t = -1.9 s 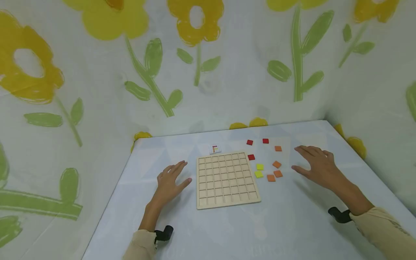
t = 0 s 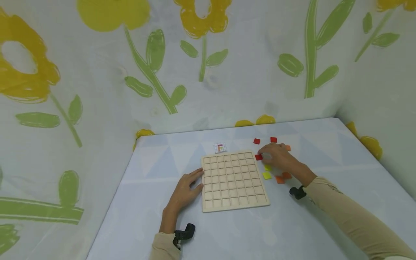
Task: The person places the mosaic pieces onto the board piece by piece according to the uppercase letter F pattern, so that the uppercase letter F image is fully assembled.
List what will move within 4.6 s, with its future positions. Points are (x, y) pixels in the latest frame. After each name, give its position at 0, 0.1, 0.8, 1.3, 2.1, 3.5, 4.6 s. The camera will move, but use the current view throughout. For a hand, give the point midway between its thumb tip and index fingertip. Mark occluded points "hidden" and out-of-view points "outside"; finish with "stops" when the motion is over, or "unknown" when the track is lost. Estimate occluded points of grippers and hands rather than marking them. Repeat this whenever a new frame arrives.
red square tile: (259, 157) (259, 157) (260, 155) (246, 153) (231, 153) (220, 163) (220, 164)
right hand: (259, 158) (259, 159) (260, 158) (247, 156) (231, 156) (219, 165) (220, 166)

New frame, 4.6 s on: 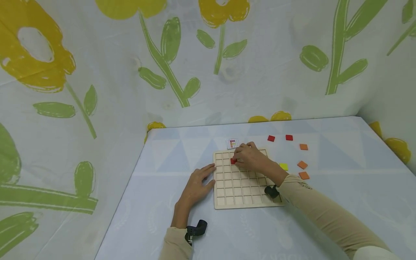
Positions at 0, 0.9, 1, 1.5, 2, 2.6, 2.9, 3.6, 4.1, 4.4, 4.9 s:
red square tile: (271, 138) (271, 138) (271, 138) (271, 138) (272, 138) (272, 138) (267, 141) (257, 149) (250, 154) (247, 155) (244, 157)
right hand: (233, 163) (256, 147) (259, 146) (266, 141) (272, 138) (272, 140) (268, 144) (257, 152) (249, 156) (246, 158) (242, 161)

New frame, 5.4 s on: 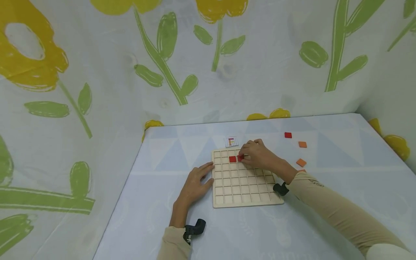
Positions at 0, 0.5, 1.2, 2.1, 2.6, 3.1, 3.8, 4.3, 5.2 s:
red square tile: (288, 135) (288, 135) hidden (288, 134) (287, 136) (284, 137) (277, 142) (272, 144) (263, 150)
right hand: (240, 161) (241, 159) (273, 141) (287, 136) (286, 138) (284, 140) (276, 144) (272, 148) (262, 154)

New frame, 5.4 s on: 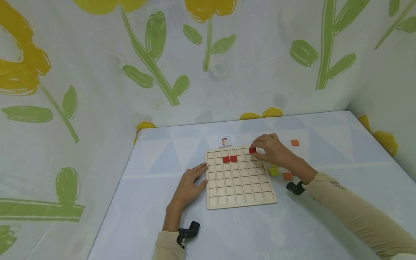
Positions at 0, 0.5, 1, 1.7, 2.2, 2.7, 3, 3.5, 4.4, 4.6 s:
red square tile: (252, 150) (247, 152) (245, 154) (243, 156) stops
right hand: (251, 154) (246, 156) (243, 157) (241, 160) (240, 160) (240, 161) (240, 160) (244, 157) (265, 154) (270, 155)

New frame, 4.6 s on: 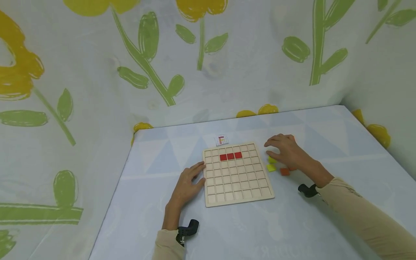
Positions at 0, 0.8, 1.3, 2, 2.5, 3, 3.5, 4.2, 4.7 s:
orange square tile: (289, 156) (289, 156) (290, 156) (287, 155) (279, 152) (268, 153) (255, 154) (242, 156) (231, 160)
right hand: (266, 152) (284, 155) (290, 158) (286, 157) (279, 155) (268, 155) (255, 157) (241, 159) (230, 162)

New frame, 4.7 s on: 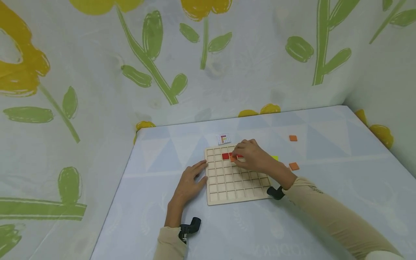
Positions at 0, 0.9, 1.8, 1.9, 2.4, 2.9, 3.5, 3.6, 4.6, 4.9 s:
orange square tile: (294, 166) (294, 166) (294, 166) (294, 166) (294, 166) (294, 166) (294, 166) (294, 166) (285, 160) (276, 160)
right hand: (232, 161) (225, 165) (231, 162) (235, 161) (253, 161) (274, 162) (291, 167) (294, 169) (286, 164) (278, 164)

